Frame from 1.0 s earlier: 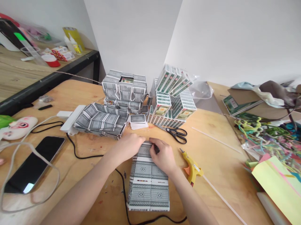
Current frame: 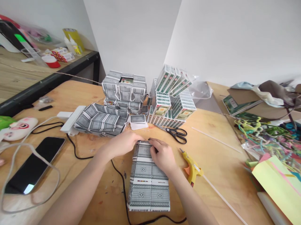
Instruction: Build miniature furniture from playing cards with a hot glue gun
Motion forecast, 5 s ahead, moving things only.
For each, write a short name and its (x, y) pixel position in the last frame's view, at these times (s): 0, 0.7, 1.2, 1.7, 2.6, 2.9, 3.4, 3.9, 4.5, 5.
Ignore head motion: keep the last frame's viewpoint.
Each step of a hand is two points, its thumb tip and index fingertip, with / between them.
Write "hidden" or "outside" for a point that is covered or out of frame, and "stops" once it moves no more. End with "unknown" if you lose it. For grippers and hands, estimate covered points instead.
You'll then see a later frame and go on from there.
box-shaped playing-card furniture piece: (150, 178) (149, 178) (151, 178) (157, 177) (156, 137) (156, 137) (158, 139) (160, 139) (151, 143) (157, 137)
right hand: (153, 147)/(146, 144) (154, 146)/(149, 142) (159, 152)/(159, 148) (162, 149)/(166, 140) (165, 146)/(169, 123) (166, 146)/(170, 125) (170, 139)/(172, 121) (171, 135)/(176, 118) (160, 141)/(159, 128) (191, 160)/(193, 166)

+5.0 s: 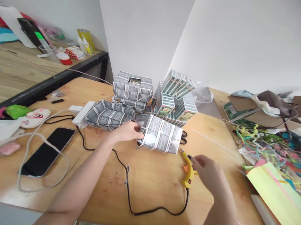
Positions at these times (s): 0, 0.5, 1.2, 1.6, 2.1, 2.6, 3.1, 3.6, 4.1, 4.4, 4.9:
box-shaped playing-card furniture piece: (160, 134) (162, 135) (161, 137) (160, 136) (158, 138) stops
yellow hot glue gun: (189, 168) (193, 168) (189, 155) (186, 144) (161, 131) (154, 127) (152, 127) (152, 126) (153, 126) (152, 126) (154, 127)
left hand: (142, 137)/(146, 136) (143, 137)/(147, 135) (142, 144)/(146, 138) (143, 143)/(146, 139) (144, 142)/(145, 134) (143, 141)/(138, 133) (143, 141)/(135, 137) (143, 142)/(135, 138) stops
right hand: (190, 157)/(191, 164) (187, 167)/(189, 177) unknown

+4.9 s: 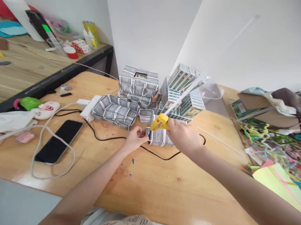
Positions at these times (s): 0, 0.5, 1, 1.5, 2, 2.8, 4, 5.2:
box-shaped playing-card furniture piece: (162, 134) (162, 134) (163, 134) (163, 135) (164, 135) (164, 135) (165, 132) (170, 129)
yellow hot glue gun: (160, 122) (162, 121) (163, 121) (164, 124) (165, 126) (165, 125) (168, 130) (169, 144)
left hand: (148, 137)/(141, 133) (149, 137)/(141, 133) (152, 139)/(142, 134) (153, 140)/(142, 134) (152, 140)/(142, 136) (153, 140)/(144, 137) (150, 132)/(145, 135) (155, 130)/(148, 127)
right hand: (173, 128)/(171, 127) (174, 128)/(173, 128) (174, 128)/(173, 128) (176, 131)/(174, 129) (175, 133)/(174, 133) (174, 131)/(174, 131) (174, 136)/(176, 137) (171, 147)/(172, 147)

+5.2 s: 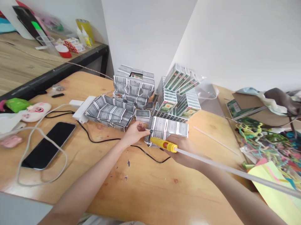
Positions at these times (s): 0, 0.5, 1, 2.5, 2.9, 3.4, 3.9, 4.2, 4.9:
box-shaped playing-card furniture piece: (166, 130) (171, 128) (167, 124) (166, 127) (166, 127) (166, 126) (166, 126) (167, 126) (164, 123)
yellow hot glue gun: (165, 145) (166, 143) (167, 138) (164, 143) (161, 151) (188, 158) (191, 160) stops
left hand: (151, 132)/(143, 128) (151, 128)/(146, 122) (149, 126)/(143, 120) (148, 124)/(141, 119) (147, 126)/(142, 121) (148, 125)/(142, 120) (149, 125)/(143, 120) (150, 124)/(144, 120) (153, 128)/(144, 114)
right hand: (167, 148)/(168, 149) (159, 146)/(166, 152) (158, 143)/(168, 151) (154, 145)/(163, 154) (155, 157)/(160, 157) (183, 162)/(191, 171) (185, 138)/(193, 135) (175, 132)/(179, 130) unknown

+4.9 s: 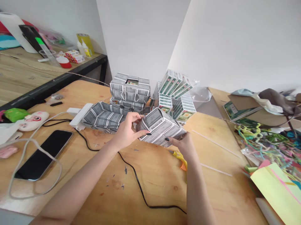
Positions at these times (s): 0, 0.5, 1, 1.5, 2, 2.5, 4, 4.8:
box-shaped playing-card furniture piece: (160, 128) (156, 133) (150, 135) (152, 136) (151, 139) stops
left hand: (149, 133)/(140, 120) (146, 142)/(145, 129) (145, 145)/(147, 126) (147, 145)/(150, 130) (147, 147)/(152, 131) (147, 147)/(149, 127) (132, 138)/(144, 127) (131, 146)/(141, 141)

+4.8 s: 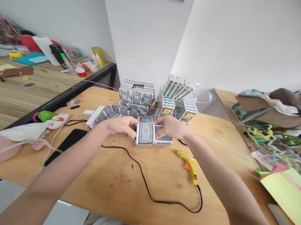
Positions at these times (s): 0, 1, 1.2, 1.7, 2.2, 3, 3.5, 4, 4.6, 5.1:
box-shaped playing-card furniture piece: (152, 134) (149, 128) (151, 127) (150, 127) (152, 134) (145, 131) (131, 131) (136, 127) (143, 122) (147, 122)
left hand: (137, 141)/(145, 137) (141, 136)/(143, 135) (140, 135)/(144, 133) (140, 133)/(144, 130) (162, 151)/(160, 153) (131, 136)/(129, 121) (123, 126)/(122, 122) (129, 122)/(125, 114) (130, 118)/(129, 112) (134, 116)/(134, 111)
right hand: (153, 140)/(152, 133) (152, 139)/(148, 134) (147, 147)/(142, 140) (148, 146)/(142, 140) (169, 147)/(176, 137) (162, 155)/(171, 131) (158, 158)/(165, 134) (165, 152)/(166, 131) (169, 138)/(165, 130) (169, 132)/(165, 128)

